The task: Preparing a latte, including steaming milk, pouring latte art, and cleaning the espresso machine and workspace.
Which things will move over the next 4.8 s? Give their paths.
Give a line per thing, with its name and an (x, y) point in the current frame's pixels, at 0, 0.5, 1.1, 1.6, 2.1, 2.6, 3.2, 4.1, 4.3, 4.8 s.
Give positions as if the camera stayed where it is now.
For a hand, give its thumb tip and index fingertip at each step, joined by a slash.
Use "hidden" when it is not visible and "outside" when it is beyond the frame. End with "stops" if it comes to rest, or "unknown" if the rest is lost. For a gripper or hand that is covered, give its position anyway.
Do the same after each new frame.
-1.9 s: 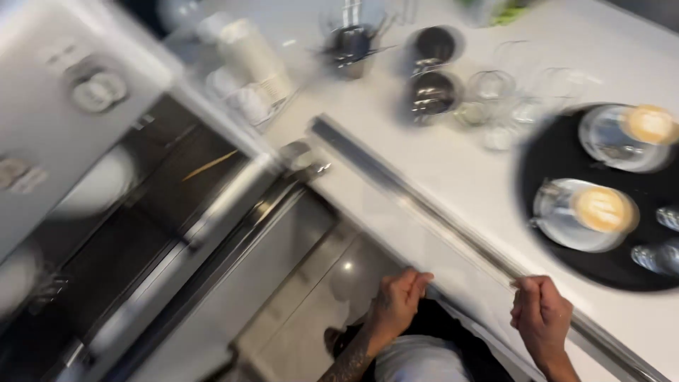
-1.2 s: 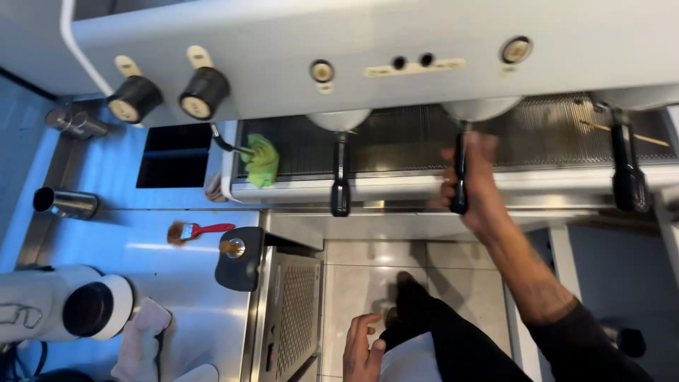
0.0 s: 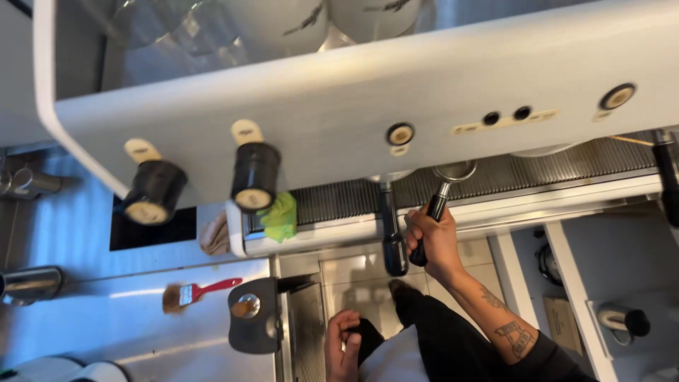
black-handled steel portafilter: (389, 218) (389, 218) (389, 218) (375, 215) (333, 231) (253, 274) (111, 215) (111, 200) (106, 224) (49, 249)
black-handled steel portafilter: (438, 202) (462, 178) (514, 192) (528, 199) (528, 199) (528, 199) hidden hidden hidden hidden
red-handled brush: (197, 292) (197, 292) (197, 292) (197, 292) (197, 292) (197, 292) (197, 292) (197, 292) (197, 292) (133, 237)
left hand: (357, 332)/(350, 310) (353, 327)/(348, 306) (393, 302)/(391, 284) (316, 322)/(305, 280) (260, 348)/(265, 313) (217, 370)/(225, 335) (87, 316)/(99, 304) (112, 224)/(127, 225) (120, 229)/(126, 230) (63, 253)/(66, 264)
right hand: (413, 214)/(423, 220) (438, 178)/(445, 180) (504, 202)/(500, 199) (345, 214)/(349, 224) (313, 245)/(321, 253) (240, 301)/(254, 306) (105, 235)/(122, 233) (114, 222)/(128, 208) (149, 274)/(147, 262) (124, 249)/(111, 231)

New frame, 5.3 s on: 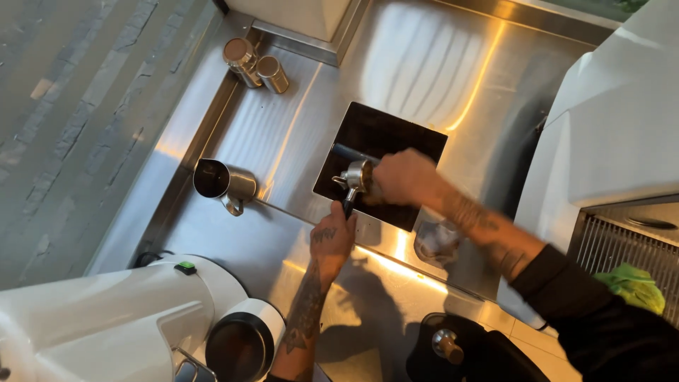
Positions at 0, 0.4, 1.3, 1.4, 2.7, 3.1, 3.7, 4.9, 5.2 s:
black-handled steel portafilter: (351, 198) (345, 201) (335, 200) (334, 202) (392, 223) (415, 256) (417, 231) (385, 250) (381, 277)
red-handled brush: (376, 183) (377, 171) (371, 189) (371, 192) (434, 286) outside stops
beige cloth: (437, 241) (437, 241) (437, 241) (437, 241) (437, 241) (466, 202) (434, 205) (436, 191) (432, 272)
left hand: (354, 213)/(339, 212) (346, 219)/(335, 216) (335, 218)/(323, 212) (335, 219)/(324, 213) (405, 233)/(401, 238) (434, 270)/(426, 273) (424, 260)/(414, 255) (405, 269)/(397, 273) (402, 285)/(392, 288)
right hand: (386, 191)/(393, 183) (380, 185)/(386, 189) (385, 188)/(387, 188) (384, 196)/(386, 192) (422, 284)/(423, 262) (457, 215)/(446, 197) (448, 197)/(445, 211) (447, 190)/(444, 181) (450, 274)/(441, 258)

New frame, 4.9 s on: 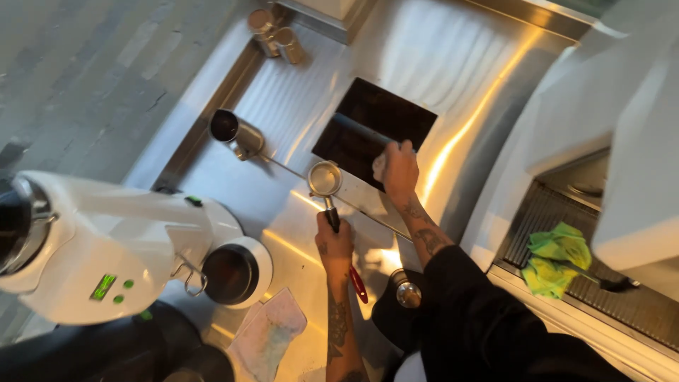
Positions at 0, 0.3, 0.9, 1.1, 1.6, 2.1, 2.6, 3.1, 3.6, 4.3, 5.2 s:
black-handled steel portafilter: (330, 207) (323, 231) (325, 250) (319, 251) (258, 226) (251, 222) (277, 179) (279, 223) (272, 227) (266, 244) (283, 245)
red-handled brush: (353, 276) (353, 276) (321, 253) (313, 255) (229, 234) (236, 217) (284, 169) (291, 217) (288, 241) (296, 241) (316, 233)
beige cloth: (382, 166) (372, 239) (382, 229) (369, 244) (347, 171) (326, 186) (346, 195) (435, 170) (322, 147) (268, 93) (360, 191)
left hand: (344, 225)/(338, 228) (340, 239)/(332, 243) (341, 265)/(319, 262) (331, 263)/(315, 264) (281, 239)/(265, 242) (274, 225)/(256, 226) (297, 201)/(282, 197) (295, 233)/(276, 233) (294, 230)/(284, 238) (289, 243)/(280, 249) (314, 253)/(308, 259)
right hand: (395, 170)/(393, 162) (390, 247)/(384, 232) (393, 245)/(382, 225) (385, 265)/(369, 248) (323, 279)/(310, 271) (335, 202)/(331, 191) (359, 213)/(357, 198) (412, 171)/(423, 159) (336, 148)/(326, 135) (282, 110)/(274, 97) (357, 206)/(352, 193)

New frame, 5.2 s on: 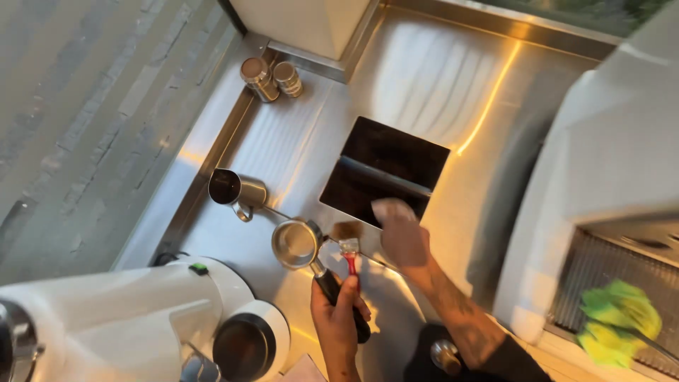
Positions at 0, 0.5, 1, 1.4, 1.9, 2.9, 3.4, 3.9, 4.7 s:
black-handled steel portafilter: (320, 274) (454, 375) outside outside outside outside outside outside outside
red-handled brush: (350, 258) (400, 310) stops
beige cloth: (390, 210) (443, 298) stops
left hand: (354, 281)/(347, 287) outside outside outside outside outside outside outside outside
right hand: (388, 226)/(381, 212) outside outside outside outside outside outside outside outside

